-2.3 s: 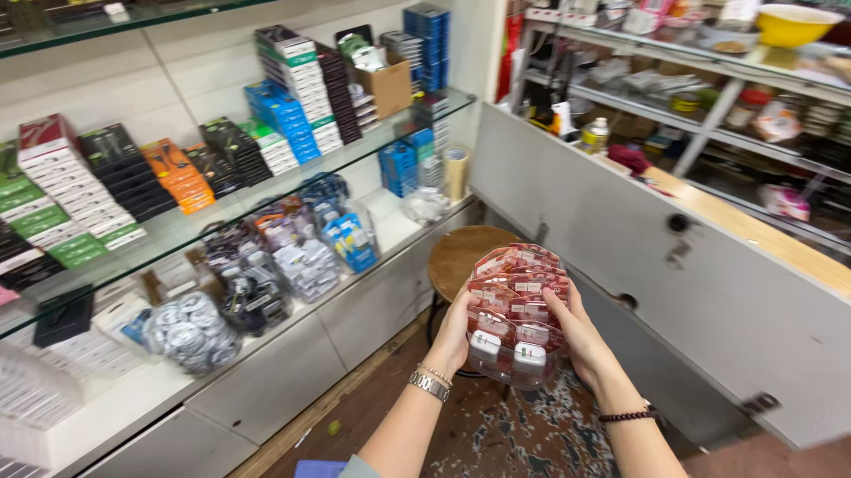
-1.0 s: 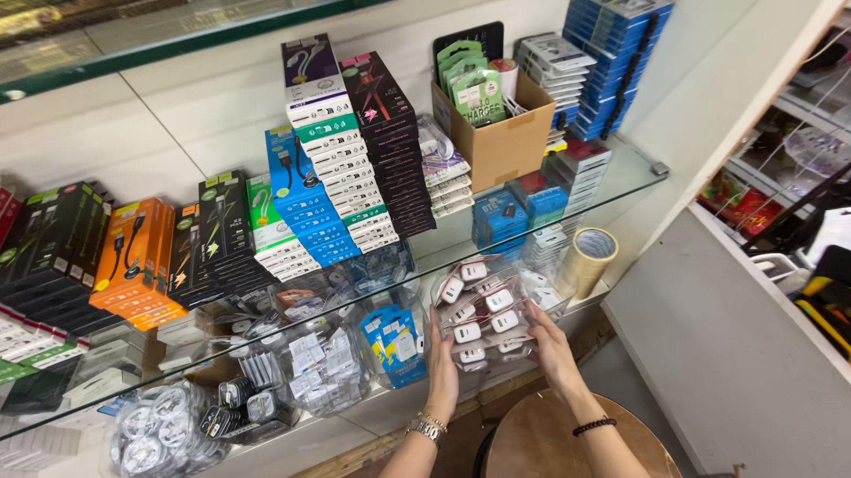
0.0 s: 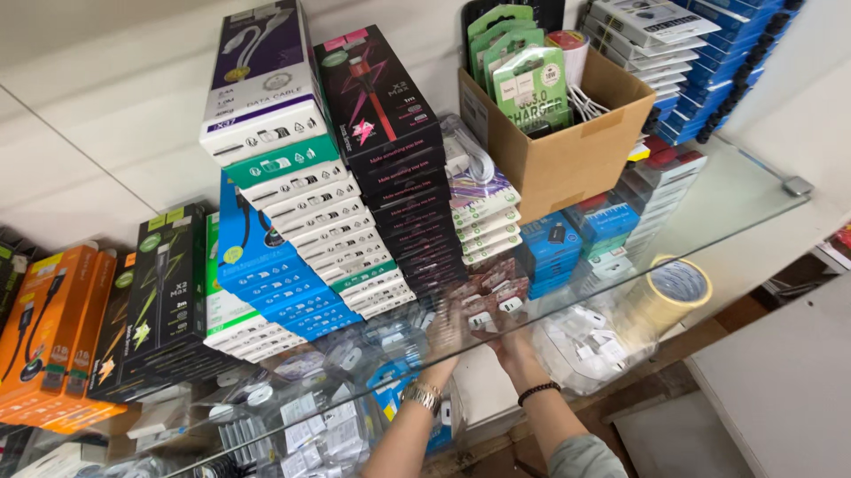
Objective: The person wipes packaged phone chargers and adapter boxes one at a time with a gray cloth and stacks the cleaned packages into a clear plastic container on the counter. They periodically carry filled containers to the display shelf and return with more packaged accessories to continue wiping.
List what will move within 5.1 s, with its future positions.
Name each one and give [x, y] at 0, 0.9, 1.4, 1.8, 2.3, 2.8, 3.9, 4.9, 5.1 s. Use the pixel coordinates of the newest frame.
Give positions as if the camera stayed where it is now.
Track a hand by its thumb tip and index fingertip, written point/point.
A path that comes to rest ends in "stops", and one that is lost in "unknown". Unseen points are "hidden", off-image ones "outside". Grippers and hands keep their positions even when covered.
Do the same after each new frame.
clear tub of red-packaged chargers: [487, 300] [475, 285] stops
clear tub of blue-and-yellow charger packs: [406, 394] [489, 357] [521, 356] [521, 356] [521, 356] [521, 356] [497, 420] [469, 392] [469, 392]
clear plastic tub for blue charger packs: [379, 339] [379, 339] [379, 339] [393, 338] [390, 332] [395, 413] [383, 416] [402, 462] outside
left hand: [460, 298]/[449, 283] [465, 393]/[445, 371] [414, 371]/[404, 363] [384, 357]/[373, 357] [353, 357]/[338, 345] [335, 452]/[319, 413] [328, 468]/[314, 430] outside/[324, 469] outside
right hand: [489, 299]/[503, 291] [517, 365]/[534, 331] [438, 352]/[434, 350] [393, 326]/[427, 312] [408, 358]/[421, 331] outside/[454, 431] [531, 451]/[535, 412] [501, 421]/[507, 401] outside/[459, 473]

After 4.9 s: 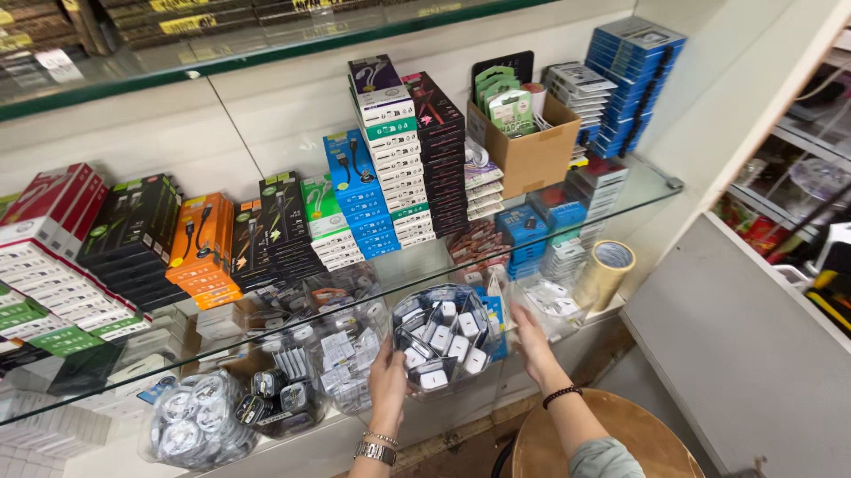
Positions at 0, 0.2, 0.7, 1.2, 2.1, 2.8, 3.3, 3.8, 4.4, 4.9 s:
clear plastic tub for blue charger packs: [441, 339] [449, 361] outside hidden hidden hidden hidden hidden hidden hidden
left hand: [400, 356]/[390, 335] [403, 370]/[398, 347] outside/[562, 462] unknown
right hand: [512, 302]/[512, 306] [494, 325]/[487, 320] outside unknown

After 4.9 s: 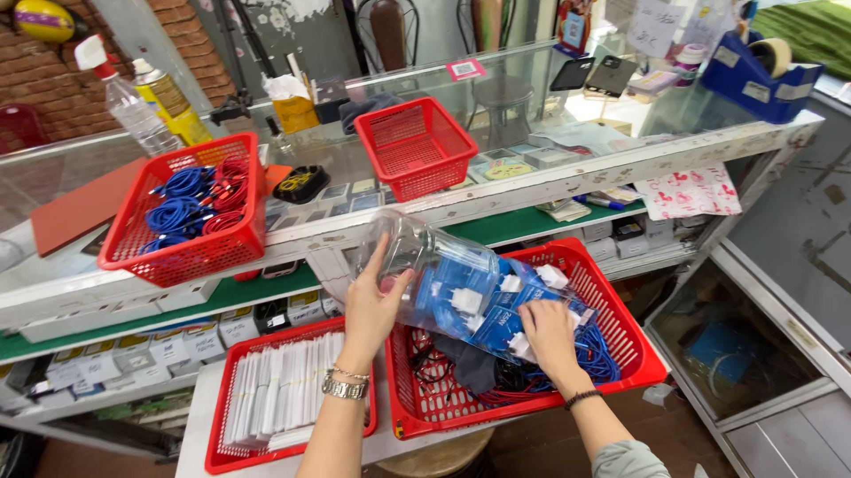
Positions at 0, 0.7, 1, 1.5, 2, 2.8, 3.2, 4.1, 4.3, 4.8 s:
clear plastic tub for blue charger packs: [432, 279] [321, 339] [287, 346] [285, 347] [285, 347] [275, 350] [277, 378] [285, 364] [279, 365] [292, 366]
gray wiping cloth: [468, 365] hidden hidden hidden [445, 321] [386, 310] [314, 302] [316, 323] [324, 330] [306, 297]
left hand: [410, 278]/[383, 238] [255, 380]/[245, 369] [245, 358]/[206, 346] [416, 332]/[416, 332] [467, 341]/[449, 323] [319, 285]/[278, 285] [296, 364]/[300, 338] [237, 395]/[250, 365] [240, 390]/[250, 361] [291, 369]/[315, 345]
right hand: [522, 313]/[523, 307] [349, 302]/[345, 287] [354, 290]/[360, 296] [452, 344]/[433, 315] [471, 305]/[467, 292] [384, 290]/[386, 286] [313, 319]/[318, 294] [299, 354]/[317, 330] [308, 361]/[328, 334] [295, 333]/[302, 308]

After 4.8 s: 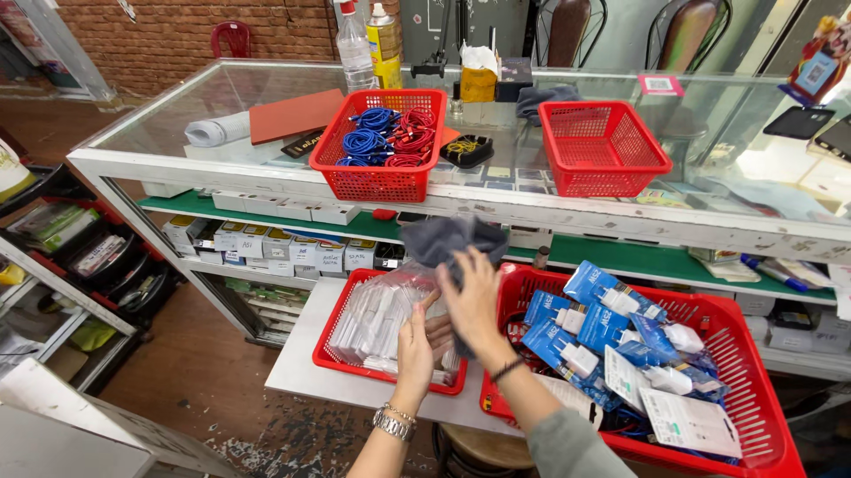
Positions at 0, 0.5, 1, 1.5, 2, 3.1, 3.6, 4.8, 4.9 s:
clear plastic tub for blue charger packs: [406, 308] [430, 308] [459, 305] [426, 313] [497, 299] [517, 328] [513, 315] [426, 284] [416, 287]
gray wiping cloth: [455, 252] [482, 293] [499, 266] [479, 284] [533, 274] [510, 339] [500, 303] [483, 348] [478, 345]
left hand: [415, 309]/[436, 298] [481, 350]/[479, 334] [440, 284]/[470, 267] [483, 335]/[486, 324] [525, 365]/[518, 333] [487, 333]/[448, 304] [480, 322]/[470, 297] [373, 298]/[420, 306] [370, 298]/[409, 313]
right hand: [432, 279]/[443, 261] [471, 300]/[479, 273] [476, 286]/[478, 260] [476, 297]/[477, 282] [519, 283]/[526, 248] [473, 330]/[480, 314] [484, 328]/[482, 300] [472, 313]/[476, 295] [464, 309]/[468, 301]

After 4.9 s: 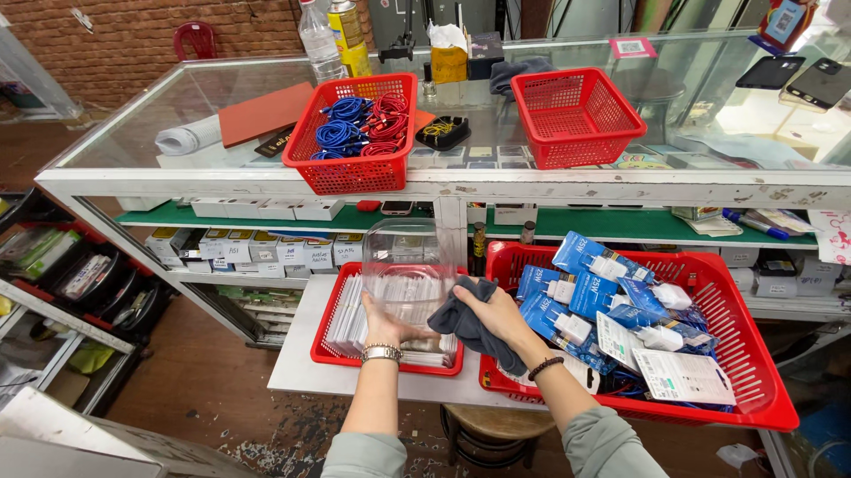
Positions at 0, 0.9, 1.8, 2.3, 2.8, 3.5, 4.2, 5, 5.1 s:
gray wiping cloth: [475, 323] [607, 319] [530, 267] [558, 294] [542, 290] [518, 276] [513, 326] [647, 296] [669, 306]
blue packaged white charger: [558, 323] [546, 306] [506, 319] [521, 303] [520, 318] [491, 301] [400, 236] [409, 289] [409, 289]
left hand: [363, 289]/[404, 299] [540, 303]/[530, 284] [487, 309]/[501, 309] [513, 311]/[507, 295] [490, 282]/[514, 278] [485, 270]/[496, 274] [391, 206]/[393, 195] [591, 320]/[590, 306] [620, 335]/[623, 313]
right hand: [457, 289]/[461, 281] [621, 301]/[618, 294] [535, 250]/[535, 245] [552, 262]/[545, 263] [533, 276]/[535, 263] [513, 258]/[516, 244] [527, 303]/[529, 299] [654, 277]/[662, 277] [680, 287]/[689, 287]

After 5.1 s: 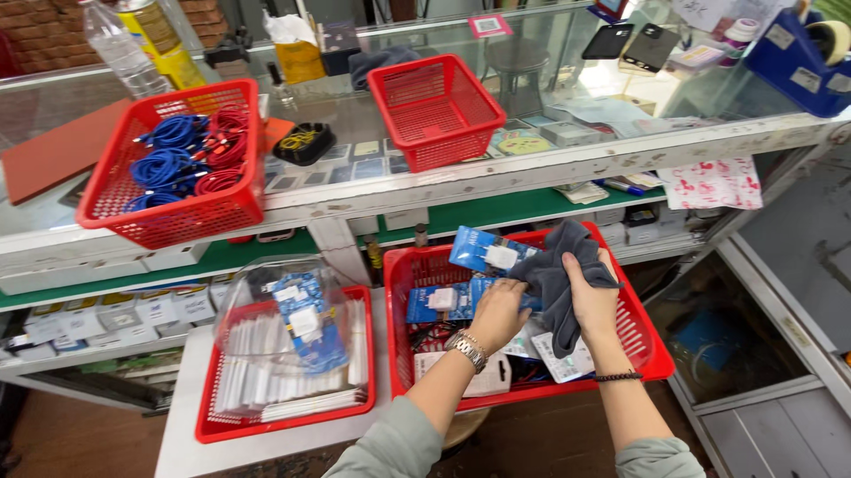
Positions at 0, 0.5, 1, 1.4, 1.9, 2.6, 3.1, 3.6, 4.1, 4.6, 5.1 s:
gray wiping cloth: [561, 276] [507, 281] [498, 298] [471, 305] [412, 262] [443, 328] [408, 318] [403, 264] [430, 315] [498, 255] [551, 265]
blue packaged white charger: [495, 295] [468, 275] [448, 270] [432, 314] [411, 328] [374, 283] [361, 281] [370, 282] [243, 270] [290, 326] [290, 326]
blue packaged white charger: [437, 303] [437, 303] [437, 303] [437, 303] [437, 303] [437, 303] [437, 303] [437, 303] [437, 303] [437, 303] [460, 289]
left hand: [526, 311]/[525, 289] [476, 274]/[480, 259] [420, 300]/[426, 281] [444, 294]/[427, 275] [418, 294]/[398, 259] [339, 261]/[356, 252] [338, 263]/[356, 253] [352, 239]/[340, 230] [209, 230]/[205, 223] [442, 302]/[453, 287] [439, 297]/[445, 291]
right hand: [567, 257]/[574, 254] [492, 290]/[509, 260] [494, 274]/[482, 271] [447, 283]/[449, 268] [415, 272]/[426, 242] [436, 319]/[436, 298] [436, 348]/[424, 324] [391, 240]/[373, 247] [429, 299]/[426, 293] [498, 237]/[497, 227] [552, 241]/[555, 233]

